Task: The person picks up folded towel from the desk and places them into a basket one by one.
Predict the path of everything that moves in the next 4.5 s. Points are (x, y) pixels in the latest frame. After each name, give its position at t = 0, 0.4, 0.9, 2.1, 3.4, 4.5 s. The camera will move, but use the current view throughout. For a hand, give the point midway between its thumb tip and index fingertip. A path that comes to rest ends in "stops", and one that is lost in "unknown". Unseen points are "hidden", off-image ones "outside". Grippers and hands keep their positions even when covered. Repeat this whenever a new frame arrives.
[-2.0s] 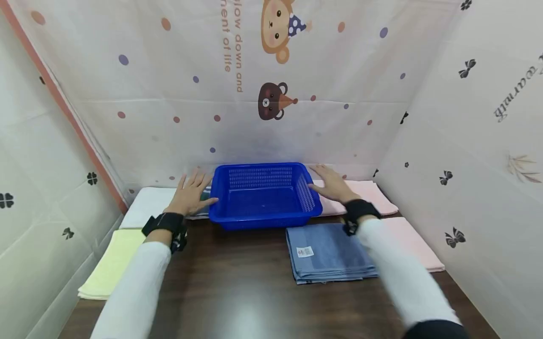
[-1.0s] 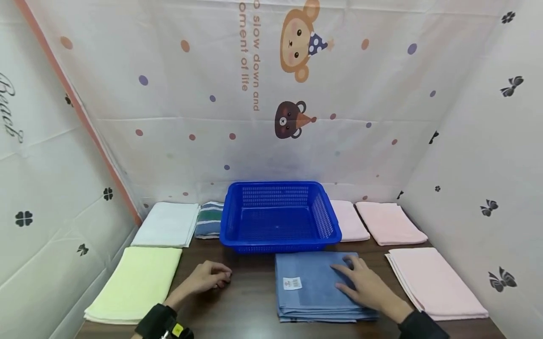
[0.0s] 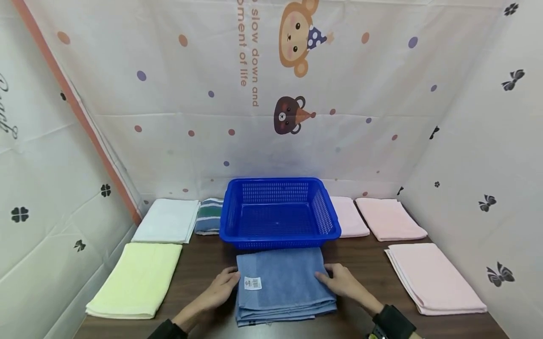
blue folded towel: (284, 285) (284, 284) (285, 288) (271, 204) (275, 216) (273, 216)
pink folded towel: (434, 277) (434, 277) (434, 277) (434, 277) (434, 277) (417, 276)
left hand: (242, 277) (242, 282) (245, 284) (241, 197) (241, 203) (223, 271)
right hand: (322, 280) (325, 276) (324, 283) (305, 194) (307, 207) (434, 265)

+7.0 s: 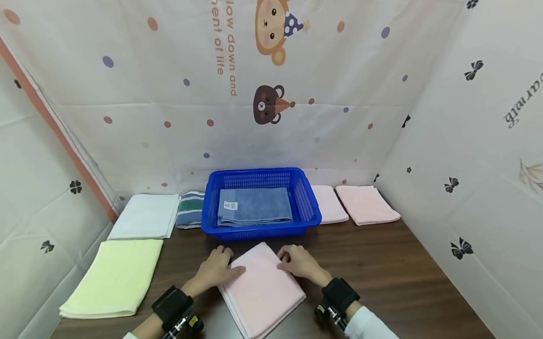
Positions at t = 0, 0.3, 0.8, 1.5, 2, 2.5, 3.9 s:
pink folded towel: (261, 288) (260, 288) (260, 289) (266, 289) (268, 221) (277, 196) (279, 204)
left hand: (239, 269) (243, 267) (241, 272) (243, 290) (242, 213) (259, 192) (197, 211)
right hand: (280, 268) (284, 275) (279, 272) (288, 275) (296, 216) unknown

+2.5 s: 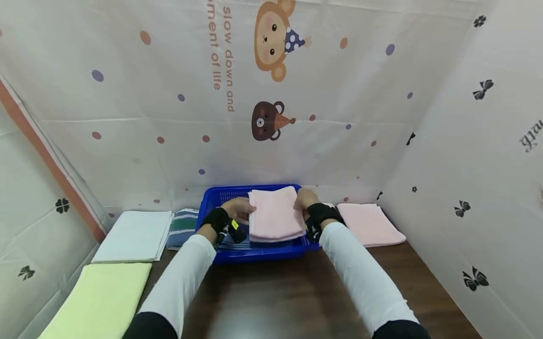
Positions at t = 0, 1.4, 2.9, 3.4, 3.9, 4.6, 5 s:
pink folded towel: (276, 214) (278, 244) stops
pale pink folded towel: (331, 225) (331, 225) (336, 278) (321, 311) (290, 304) (265, 307) (251, 309)
left hand: (257, 209) (190, 232) (191, 276) (213, 298) (226, 305) (237, 304) (222, 309)

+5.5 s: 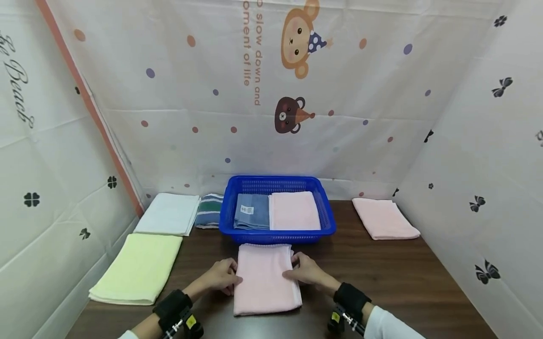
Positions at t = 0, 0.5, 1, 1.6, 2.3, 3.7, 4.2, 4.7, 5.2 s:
pale pink folded towel: (266, 279) (263, 278) (263, 280) (265, 225) (261, 198) (258, 209) stops
pink folded towel: (385, 218) (385, 218) (385, 218) (385, 218) (385, 218) (385, 218) (377, 218) (385, 217) (374, 231)
left hand: (239, 281) (240, 276) (241, 278) (239, 218) (240, 198) (232, 195) (196, 235) (208, 255) (207, 256)
right hand: (290, 273) (286, 277) (288, 273) (289, 214) (280, 196) (307, 192) (377, 216) (375, 227) (372, 245)

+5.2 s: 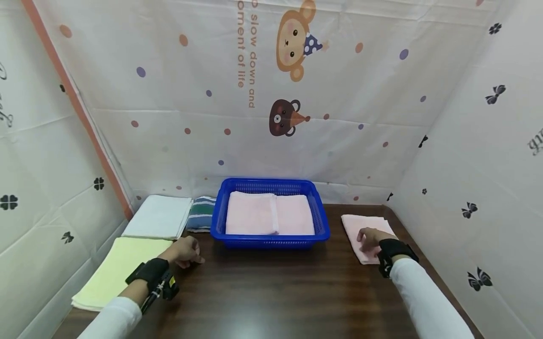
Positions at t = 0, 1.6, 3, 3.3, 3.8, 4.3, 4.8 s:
pink folded towel: (368, 236) (334, 294) (267, 297) (261, 297) stops
left hand: (198, 261) (198, 264) (216, 281) (228, 288) (234, 289) (232, 295) (234, 295)
right hand: (365, 250) (345, 279) (293, 300) (287, 297) (285, 299) (285, 295) (282, 291)

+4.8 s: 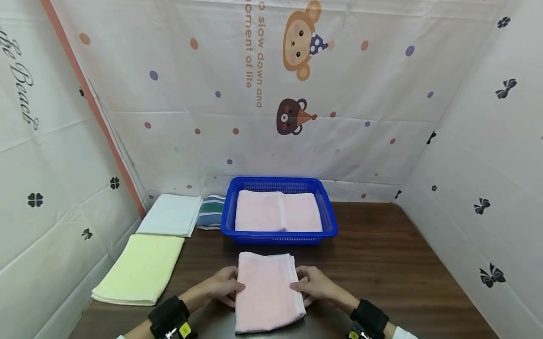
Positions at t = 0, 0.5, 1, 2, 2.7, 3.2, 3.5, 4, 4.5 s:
pink folded towel: (269, 291) (277, 272) (290, 200) (296, 211) stops
yellow folded towel: (140, 268) (140, 268) (140, 268) (140, 268) (140, 268) (154, 277) (162, 283) (208, 293) (248, 297)
left hand: (244, 289) (250, 262) (267, 194) (277, 213) (138, 248) unknown
right hand: (291, 287) (302, 261) (314, 194) (321, 212) (334, 212) (330, 208) (338, 213) (351, 253) (328, 279)

